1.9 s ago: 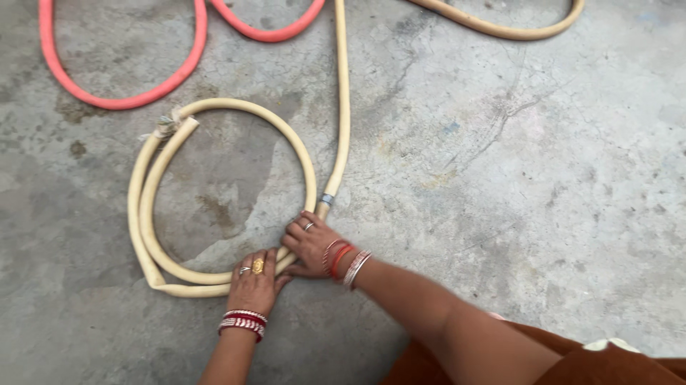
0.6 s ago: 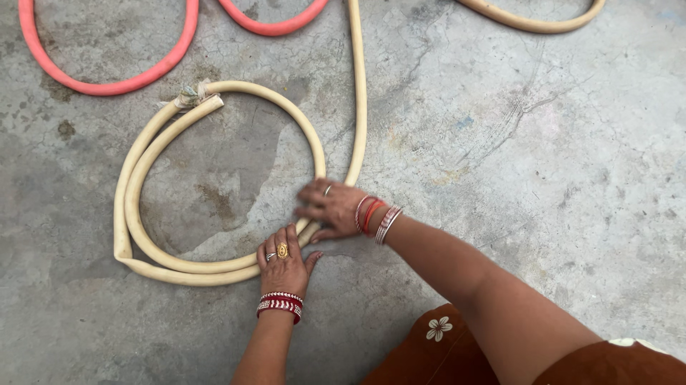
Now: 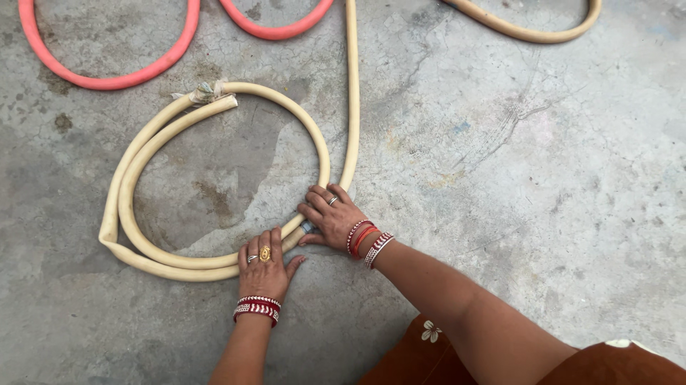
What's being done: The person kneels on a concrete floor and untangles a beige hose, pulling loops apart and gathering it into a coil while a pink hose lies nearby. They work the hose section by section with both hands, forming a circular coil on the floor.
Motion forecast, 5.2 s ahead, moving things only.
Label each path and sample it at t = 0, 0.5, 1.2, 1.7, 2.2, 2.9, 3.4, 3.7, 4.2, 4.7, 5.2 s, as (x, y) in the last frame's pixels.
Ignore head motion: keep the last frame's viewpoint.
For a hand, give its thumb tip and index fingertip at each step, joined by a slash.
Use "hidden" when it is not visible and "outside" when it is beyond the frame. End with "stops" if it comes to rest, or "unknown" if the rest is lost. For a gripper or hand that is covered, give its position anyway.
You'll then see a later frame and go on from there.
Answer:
beige hose: (324, 170) (326, 170) (328, 165) (326, 168) (322, 157) (345, 132) (349, 136) (348, 143) (325, 158) (332, 163) (326, 165)
left hand: (304, 258)/(276, 227) (306, 246)/(285, 220) (298, 248)/(282, 222) (307, 249)/(288, 219) (302, 245)/(290, 218) (301, 249)/(287, 224) (308, 242)/(297, 218) (291, 252)/(282, 228) (299, 246)/(284, 224) (299, 242)/(283, 220) (303, 244)/(288, 218)
right hand: (300, 243)/(302, 205) (299, 244)/(301, 205) (305, 237)/(306, 201) (299, 246)/(300, 210) (311, 237)/(301, 203) (304, 253)/(297, 216) (314, 240)/(311, 205) (298, 251)/(298, 216) (317, 236)/(303, 202) (314, 230)/(315, 197) (308, 240)/(307, 202)

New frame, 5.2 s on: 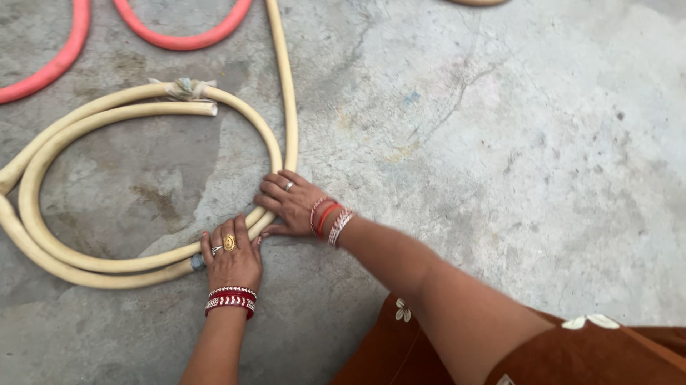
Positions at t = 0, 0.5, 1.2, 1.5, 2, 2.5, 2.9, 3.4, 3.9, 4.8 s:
beige hose: (274, 155) (276, 152) (275, 161) (265, 145) (277, 162) (266, 174) (268, 172) (260, 156) (262, 185) (250, 164)
left hand: (260, 240)/(240, 215) (251, 248)/(236, 223) (273, 242)/(253, 210) (268, 241)/(252, 212) (248, 256)/(244, 229) (230, 271)/(223, 241) (277, 252)/(247, 221) (267, 247)/(246, 222) (237, 282)/(227, 255) (249, 270)/(234, 246)
right hand: (263, 235)/(258, 196) (267, 231)/(266, 191) (263, 239)/(258, 204) (280, 225)/(263, 191) (272, 233)/(268, 199) (256, 251)/(255, 218) (262, 248)/(255, 216) (272, 228)/(261, 196) (253, 267)/(253, 232) (268, 234)/(252, 203)

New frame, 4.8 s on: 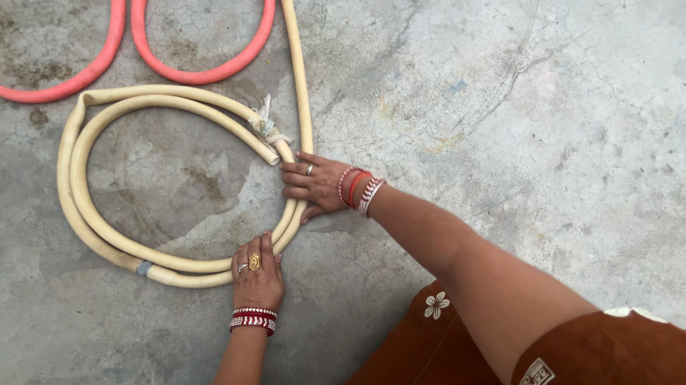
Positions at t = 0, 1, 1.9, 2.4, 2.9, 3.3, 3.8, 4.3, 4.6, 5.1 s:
beige hose: (285, 152) (293, 174) (274, 163) (274, 141) (264, 134) (267, 133) (296, 124) (302, 116) (300, 121) (296, 141)
left hand: (279, 256)/(266, 231) (294, 222)/(274, 204) (275, 256)/(265, 235) (296, 163)/(253, 171) (307, 149)/(246, 147) (302, 158)/(254, 148) (292, 163)/(265, 159) (307, 227)/(280, 201) (307, 238)/(281, 210) (280, 255)/(265, 221)
right hand: (300, 222)/(285, 190) (293, 243)/(280, 209) (288, 246)/(283, 206) (287, 214)/(283, 170) (314, 166)/(308, 168) (312, 156)/(309, 157) (295, 160)/(301, 169) (301, 170)/(301, 137) (294, 183)/(291, 160) (284, 192)/(290, 179)

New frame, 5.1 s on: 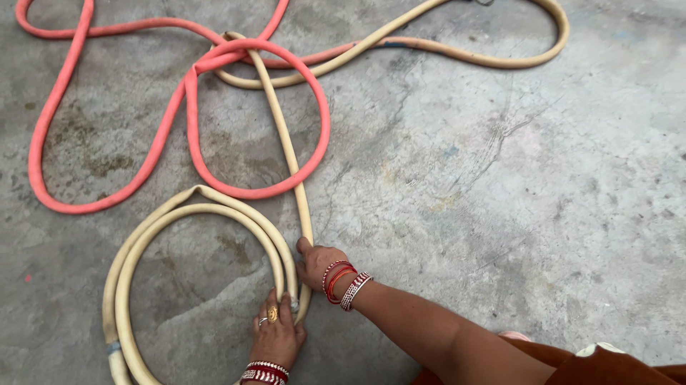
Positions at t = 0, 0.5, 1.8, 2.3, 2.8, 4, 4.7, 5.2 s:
beige hose: (304, 219) (298, 217) (277, 186) (273, 197) (267, 217) stops
pink hose: (191, 86) (191, 86) (180, 89) (208, 106) (219, 108) (170, 200) (177, 240) (220, 225)
left hand: (298, 324)/(283, 291) (315, 290)/(267, 256) (293, 312)/(271, 281) (290, 318)/(269, 286) (316, 240)/(266, 203) (79, 200)/(149, 201) (63, 181)/(72, 187) outside
right hand: (299, 263)/(304, 251) (293, 264)/(297, 257) (309, 223)/(303, 194) (342, 241)/(342, 231) (319, 154)/(312, 142) (197, 231)/(169, 189) (237, 250)/(188, 227) (154, 343)/(148, 320)

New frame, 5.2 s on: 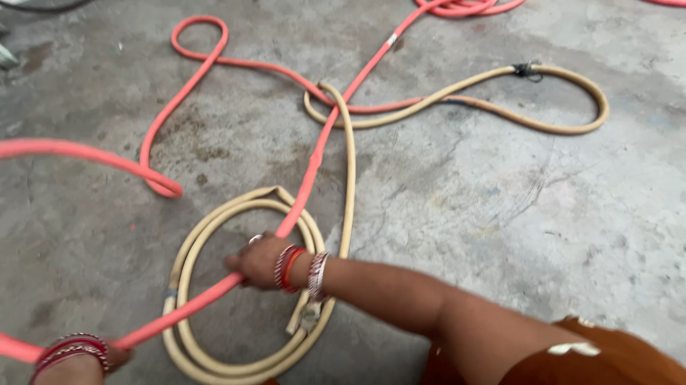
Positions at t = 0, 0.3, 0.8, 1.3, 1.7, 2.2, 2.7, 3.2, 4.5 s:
beige hose: (349, 203) (349, 203) (349, 203) (349, 203) (352, 188) (348, 186) (372, 192) (352, 168) (412, 228)
pink hose: (295, 214) (273, 203) (227, 170) (288, 159) stops
left hand: (127, 203)/(143, 212) (116, 238)/(135, 250) (156, 248)/(150, 248) (165, 308)/(136, 281) (290, 234)/(287, 238) (348, 243)/(330, 217) (372, 265)/(366, 247) (354, 227)/(351, 220) (403, 248)/(407, 238)
right hand: (244, 285)/(242, 268) (238, 260)/(230, 250) (196, 237)/(186, 213) (340, 213)/(331, 194) (342, 217)/(348, 192) (359, 203)/(366, 203) (371, 178)/(366, 201) (345, 178)/(355, 167) (354, 183)/(363, 194)

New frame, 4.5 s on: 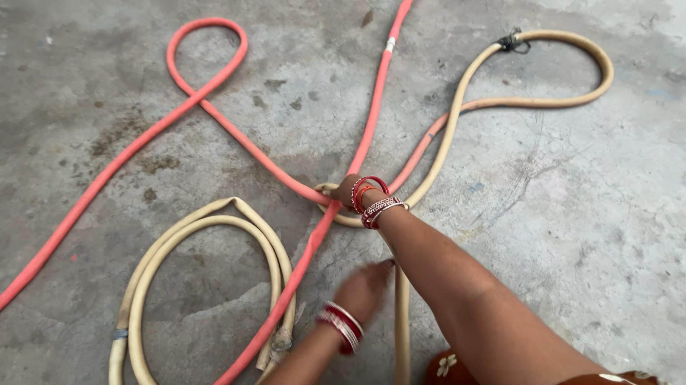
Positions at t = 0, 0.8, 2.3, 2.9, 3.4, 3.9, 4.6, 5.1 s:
beige hose: (394, 251) (388, 148) (346, 185) (363, 223) (357, 201) (369, 185) (362, 141) (401, 184)
pink hose: (327, 219) (291, 139) (367, 191) (377, 180) (376, 176) (375, 176) (355, 144) (413, 185)
left hand: (386, 273)/(391, 260) (263, 160)/(255, 142) (327, 195)/(333, 180) (343, 261)/(351, 232) (359, 249)/(329, 220) (374, 237)/(351, 204) (347, 245)/(345, 214) (366, 252)/(372, 220)
right hand: (329, 194)/(341, 205) (364, 77)/(356, 70) (386, 188)/(382, 188) (374, 168)/(389, 171) (369, 169)/(395, 167) (367, 163)/(408, 142) (352, 127)/(368, 100) (429, 171)/(428, 170)

